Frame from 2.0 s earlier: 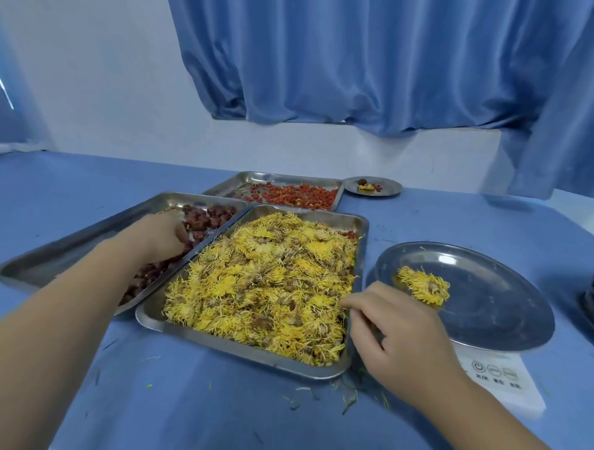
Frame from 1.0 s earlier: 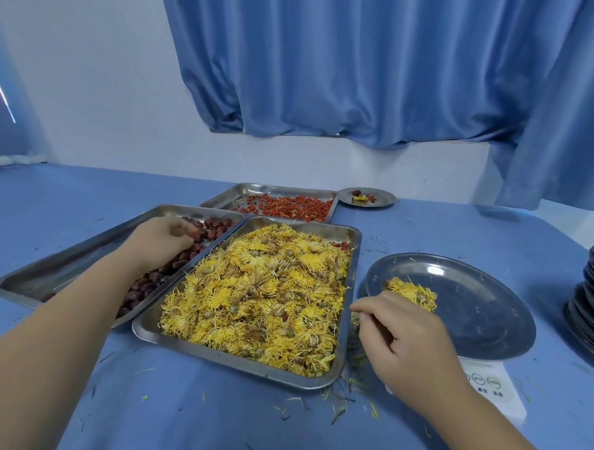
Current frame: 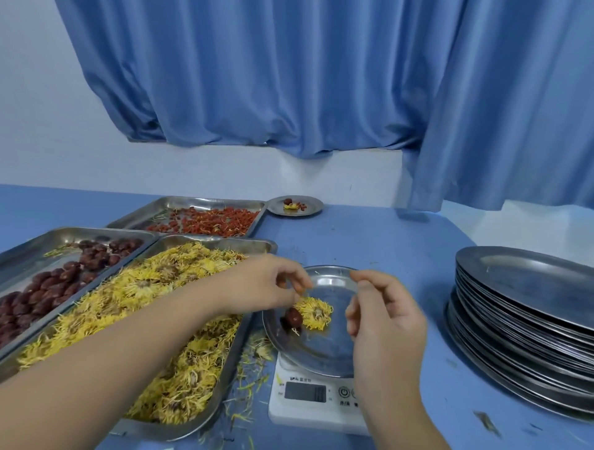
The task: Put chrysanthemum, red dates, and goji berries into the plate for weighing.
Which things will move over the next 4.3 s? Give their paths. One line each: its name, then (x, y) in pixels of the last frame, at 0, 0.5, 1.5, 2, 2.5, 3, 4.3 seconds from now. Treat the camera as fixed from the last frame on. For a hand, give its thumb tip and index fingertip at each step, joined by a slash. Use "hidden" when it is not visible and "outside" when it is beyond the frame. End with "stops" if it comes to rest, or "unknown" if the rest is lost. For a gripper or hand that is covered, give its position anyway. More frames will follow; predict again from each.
pinch of goji berries: hidden hidden hidden hidden hidden (234, 228) (338, 258)
left hand: (302, 297)/(315, 289) (208, 205)/(209, 211) (221, 228)/(231, 232) (227, 238)/(226, 239) (224, 233)/(235, 240) (224, 227)/(236, 230) (336, 257)/(341, 252)
right hand: (358, 283)/(348, 277) (320, 216)/(311, 221) (340, 220)/(335, 225) (344, 220)/(337, 224) (343, 220)/(336, 223) (345, 219)/(343, 225) (367, 218)/(361, 225)

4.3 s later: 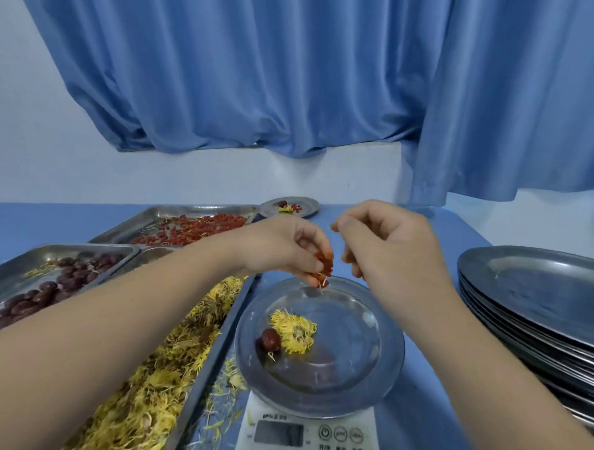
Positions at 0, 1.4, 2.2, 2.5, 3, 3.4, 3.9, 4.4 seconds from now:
pinch of goji berries: (322, 268) (323, 315) stops
left hand: (318, 268)/(325, 261) (323, 289)/(334, 279) (215, 213)/(219, 203) (226, 219)/(219, 225) (200, 237)/(217, 228) (223, 222)/(223, 227) (227, 209)/(231, 214) (271, 252)/(282, 249)
right hand: (342, 224)/(335, 233) (384, 325)/(384, 341) (325, 241)/(322, 250) (336, 252)/(330, 257) (335, 255)/(334, 262) (337, 249)/(337, 261) (337, 251)/(337, 266) (388, 315)/(379, 320)

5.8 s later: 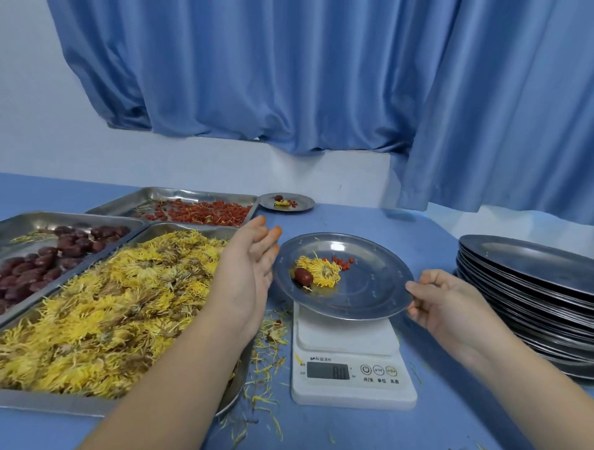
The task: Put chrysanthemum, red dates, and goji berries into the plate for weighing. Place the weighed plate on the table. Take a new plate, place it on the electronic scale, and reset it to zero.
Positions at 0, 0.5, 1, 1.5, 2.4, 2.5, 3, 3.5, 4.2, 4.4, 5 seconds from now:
round steel plate: (343, 276) (324, 229) (308, 224) (285, 223) stops
round steel plate: (534, 264) (534, 264) (534, 264) (534, 264) (534, 264) (534, 264) (520, 260) (524, 247) (361, 292) (353, 295) (355, 300)
red date: (303, 276) (292, 232) (281, 224) (262, 222) (267, 222) stops
pinch of goji berries: (343, 263) (327, 226) (311, 223) (289, 224) (293, 227) stops
left hand: (266, 229)/(270, 215) (236, 226)/(247, 215) (208, 222)/(232, 210) (212, 218)/(242, 208) (280, 230)/(304, 222) (292, 237)/(317, 228) (292, 241)/(317, 235) (281, 239)/(305, 236) (253, 237)/(271, 233) (256, 236)/(276, 234) (253, 238)/(271, 237)
right hand: (404, 286)/(420, 283) (367, 238)/(373, 235) (333, 232)/(332, 227) (300, 235)/(297, 231) (377, 211)/(378, 212) (420, 209)/(424, 213) (535, 277)/(546, 291) (556, 261)/(562, 270) (403, 343)/(400, 348) (403, 353)/(383, 344) (403, 384)/(395, 373)

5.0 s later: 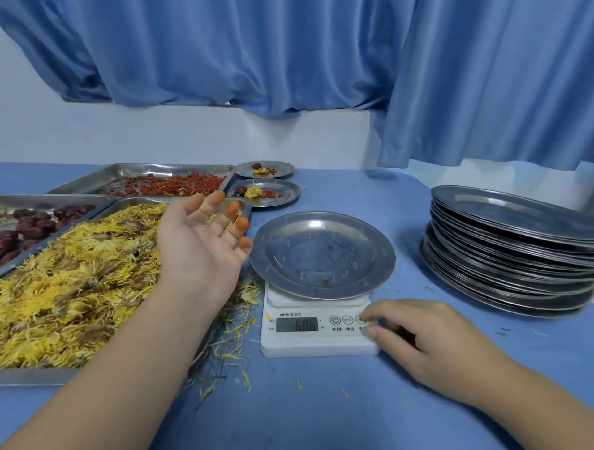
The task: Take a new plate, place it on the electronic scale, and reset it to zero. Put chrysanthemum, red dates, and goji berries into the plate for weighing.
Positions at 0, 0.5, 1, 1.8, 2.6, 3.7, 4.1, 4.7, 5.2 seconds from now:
yellow chrysanthemum flower: hidden hidden hidden hidden hidden (255, 200) (294, 248) stops
left hand: (209, 199)/(229, 197) (214, 199)/(233, 198) (226, 198)/(242, 195) (241, 212)/(248, 201) (191, 246)/(203, 225) (273, 210)/(274, 195) (325, 223)/(317, 217) (154, 180)/(168, 176) outside/(27, 235)
right hand: (368, 330)/(363, 322) (363, 329)/(363, 330) (379, 246)/(383, 261) (374, 237)/(381, 236) (351, 250)/(353, 256) (373, 240)/(377, 263) (372, 242)/(382, 267) (232, 250)/(236, 264) (184, 283)/(179, 280)

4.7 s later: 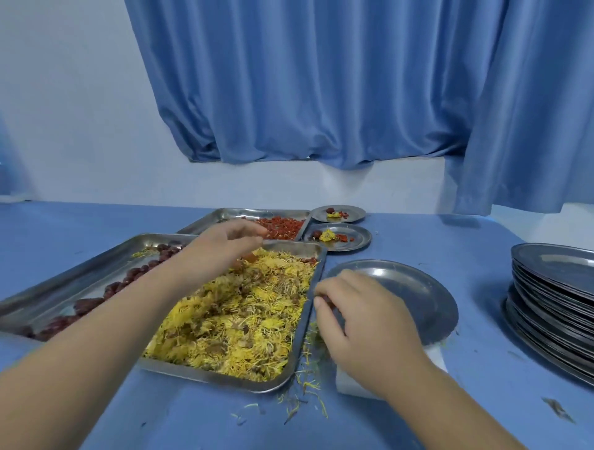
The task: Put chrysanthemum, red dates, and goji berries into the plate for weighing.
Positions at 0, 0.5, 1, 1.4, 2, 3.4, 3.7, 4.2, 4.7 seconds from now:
red date: hidden hidden hidden (187, 249) (340, 287) (350, 307) stops
left hand: (262, 236)/(272, 233) (150, 273)/(170, 265) (161, 280)/(167, 280) (190, 247)/(187, 248) (346, 290)/(353, 282) (275, 226)/(280, 227) (287, 237)/(282, 246) (280, 239)/(291, 242) (279, 236)/(285, 239)
right hand: (319, 296)/(321, 308) (280, 317)/(275, 314) (277, 316)/(272, 314) (298, 297)/(287, 287) (435, 260)/(419, 257) (371, 224)/(365, 223) (373, 227)/(368, 226) (374, 228)/(371, 233) (379, 228)/(377, 236)

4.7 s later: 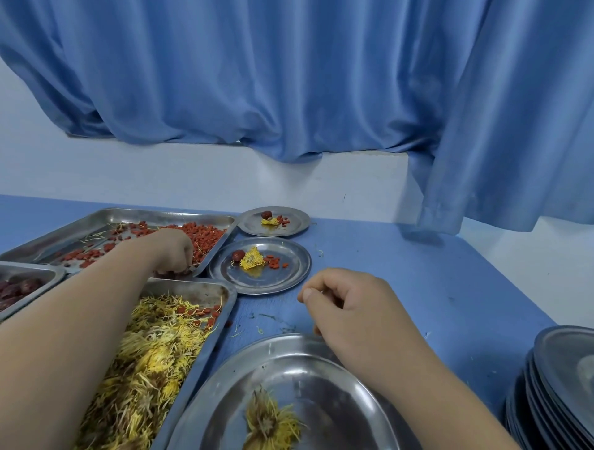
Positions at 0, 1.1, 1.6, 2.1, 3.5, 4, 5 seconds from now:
round steel plate: (292, 408) (292, 408) (292, 408) (292, 408) (292, 408) (292, 408) (302, 437)
pinch of goji berries: hidden hidden (176, 246) (175, 252) (314, 421) (318, 411) (316, 416)
left hand: (174, 264)/(184, 269) (173, 261)/(183, 261) (169, 252)/(176, 250) (173, 260)/(181, 258) (332, 363)/(324, 357) (291, 374)/(323, 366) (179, 348)/(197, 346)
right hand: (308, 292)/(304, 308) (301, 292)/(298, 308) (309, 286)/(304, 300) (307, 290)/(302, 304) (408, 296)/(386, 328) outside outside

